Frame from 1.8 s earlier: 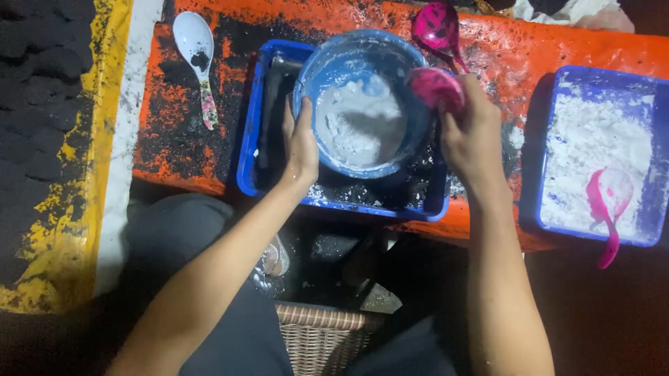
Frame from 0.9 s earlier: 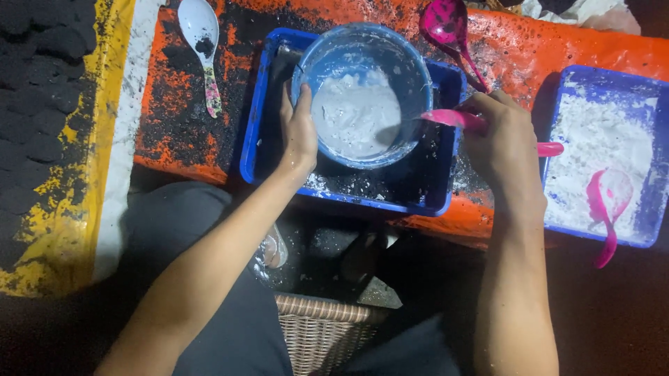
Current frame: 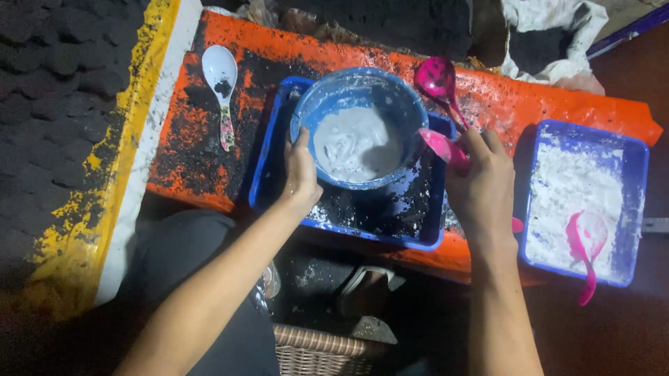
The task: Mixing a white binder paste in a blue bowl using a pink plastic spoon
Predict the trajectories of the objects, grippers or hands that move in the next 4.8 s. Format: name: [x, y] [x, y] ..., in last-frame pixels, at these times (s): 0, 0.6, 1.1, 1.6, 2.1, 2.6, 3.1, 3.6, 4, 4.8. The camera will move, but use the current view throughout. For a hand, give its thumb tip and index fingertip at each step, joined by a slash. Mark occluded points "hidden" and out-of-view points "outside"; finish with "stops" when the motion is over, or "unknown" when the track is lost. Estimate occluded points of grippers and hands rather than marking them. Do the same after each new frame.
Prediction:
blue plastic bowl: [359, 127] [347, 97] [346, 101] [369, 114] [371, 116] [358, 112] [350, 109] [361, 115] [353, 122] [355, 116]
pink plastic spoon: [452, 154] [443, 171] [486, 144] [461, 182] [461, 182] [461, 182] [461, 182] [461, 182] [461, 182] [464, 166]
left hand: [305, 123]/[289, 131] [292, 103]/[275, 119] [288, 106]/[263, 93] [320, 119]/[330, 96] [319, 124]/[343, 119] [299, 116]/[317, 102] [294, 111]/[306, 94] [307, 116]/[309, 89] [297, 112]/[279, 93] [298, 109]/[303, 102]
right hand: [456, 157]/[457, 152] [433, 172]/[440, 171] [490, 156]/[504, 145] [395, 146]/[393, 113] [427, 147]/[426, 118] [391, 201]/[356, 162] [396, 180]/[393, 149] [379, 161]/[382, 131] [455, 117]/[469, 98] [461, 173]/[491, 170]

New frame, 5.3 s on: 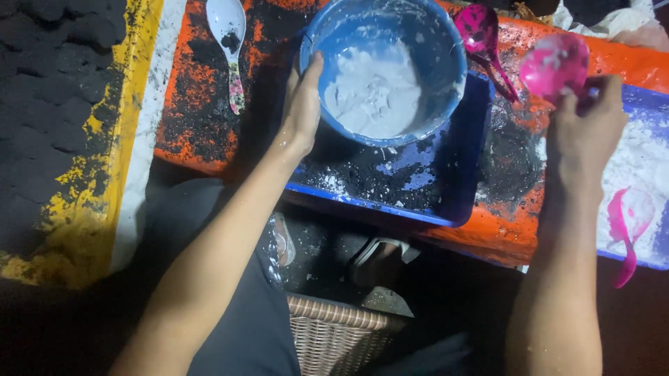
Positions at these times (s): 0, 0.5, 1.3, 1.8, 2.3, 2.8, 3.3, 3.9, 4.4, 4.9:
blue plastic bowl: [384, 67] [399, 110] [408, 137] [410, 132] [385, 82] [390, 111] [400, 129] [399, 127] [402, 131] [399, 126]
pink plastic spoon: [557, 71] [427, 95] [397, 120] [395, 124] [416, 93] [428, 108] [432, 133] [416, 157] [407, 168] [397, 166]
left hand: [317, 56]/[305, 56] [354, 79]/[357, 63] [368, 95]/[364, 80] [366, 98]/[357, 83] [335, 70]/[319, 44] [341, 88]/[341, 66] [358, 105]/[357, 86] [359, 102]/[356, 78] [365, 103]/[361, 78] [361, 98]/[354, 76]
right hand: [572, 92]/[580, 84] [459, 111]/[455, 94] [417, 127]/[407, 117] [408, 135]/[397, 124] [431, 98]/[420, 98] [454, 125]/[440, 124] [442, 147]/[432, 128] [417, 164]/[411, 159] [402, 185]/[392, 183] [394, 175]/[389, 172]

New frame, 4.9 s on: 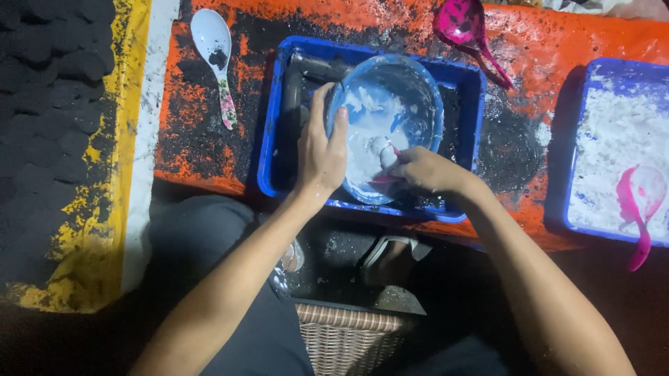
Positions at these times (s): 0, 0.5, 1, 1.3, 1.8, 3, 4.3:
blue plastic bowl: [385, 128] [384, 101] [374, 87] [369, 85] [375, 88] [378, 90] [404, 109]
pink plastic spoon: [389, 167] [385, 119] [379, 105] [405, 89] [425, 93] [448, 84] [411, 90]
left hand: [343, 105]/[337, 83] [324, 85]/[317, 66] [314, 87]/[303, 68] [306, 85]/[291, 68] [311, 84]/[290, 68] [317, 86]/[295, 69] [353, 90]/[329, 72]
right hand: [389, 176]/[386, 172] [418, 144]/[402, 116] [409, 104]/[398, 102] [429, 82]/[427, 86] [413, 84]/[443, 107] [469, 96]/[463, 67] [601, 138]/[612, 107]

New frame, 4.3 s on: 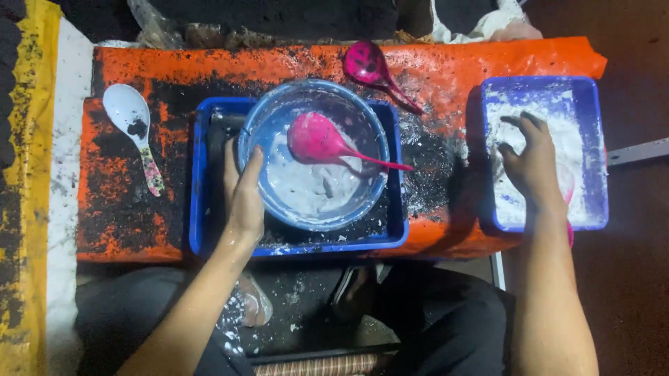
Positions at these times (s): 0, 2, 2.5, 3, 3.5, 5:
blue plastic bowl: [315, 155] [302, 148] [297, 151] [295, 148] [294, 151] [289, 191]
pink plastic spoon: [330, 144] [330, 144] [330, 144] [301, 137] [291, 153] [317, 152]
left hand: [257, 149]/[238, 132] [242, 147]/[221, 135] [246, 147]/[228, 137] [240, 148]/[228, 138] [243, 146]/[233, 128] [245, 176]/[244, 149]
right hand: [503, 147]/[503, 120] [544, 76]/[546, 98] [317, 158]/[317, 136] [332, 162]/[317, 125] [325, 159]/[319, 140] [345, 165]/[332, 142]

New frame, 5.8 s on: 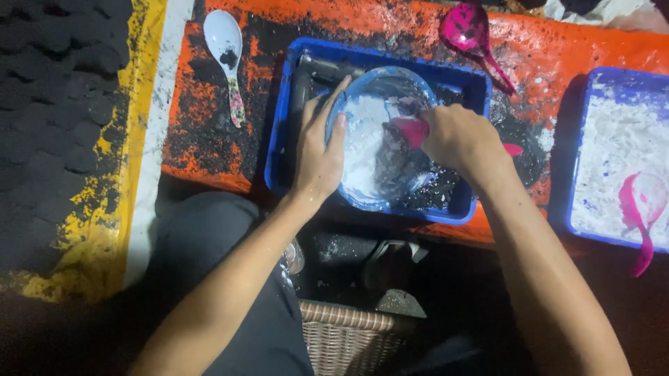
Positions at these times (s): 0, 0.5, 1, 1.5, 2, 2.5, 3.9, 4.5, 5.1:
pink plastic spoon: [414, 131] [415, 141] [414, 147] [414, 149] [407, 154] [401, 154] [390, 140] [380, 133] [357, 163]
left hand: [343, 113]/[349, 80] [351, 112]/[360, 79] [354, 112]/[360, 87] [354, 113]/[360, 89] [349, 111]/[358, 88] [348, 112]/[356, 93] [345, 106]/[353, 90] [343, 106]/[355, 88] [341, 112]/[340, 92]
right hand: [432, 143]/[425, 139] [431, 143]/[426, 139] [428, 146]/[425, 147] [428, 145]/[425, 153] [416, 174]/[413, 171] [408, 173]/[406, 168] [393, 144]/[390, 148] [392, 140]/[389, 146] [378, 177]/[376, 161]

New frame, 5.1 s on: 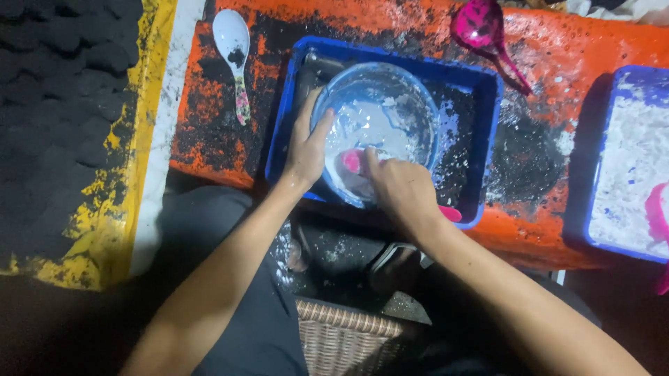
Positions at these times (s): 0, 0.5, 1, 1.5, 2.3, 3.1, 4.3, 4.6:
pink plastic spoon: [358, 163] [366, 157] [383, 142] [418, 112] [407, 137] [412, 168] [407, 158] [376, 121]
left hand: [336, 110]/[338, 90] [339, 108]/[339, 85] [335, 106]/[339, 84] [339, 124]/[336, 93] [334, 135]/[343, 96] [329, 131]/[333, 96] [328, 122]/[338, 93] [324, 121]/[334, 92]
right hand: [378, 178]/[376, 161] [393, 169]/[380, 163] [398, 136]/[409, 136] [453, 122]/[441, 95] [434, 132]/[442, 141] [421, 168]/[420, 169] [408, 182]/[402, 161] [386, 123]/[414, 133]

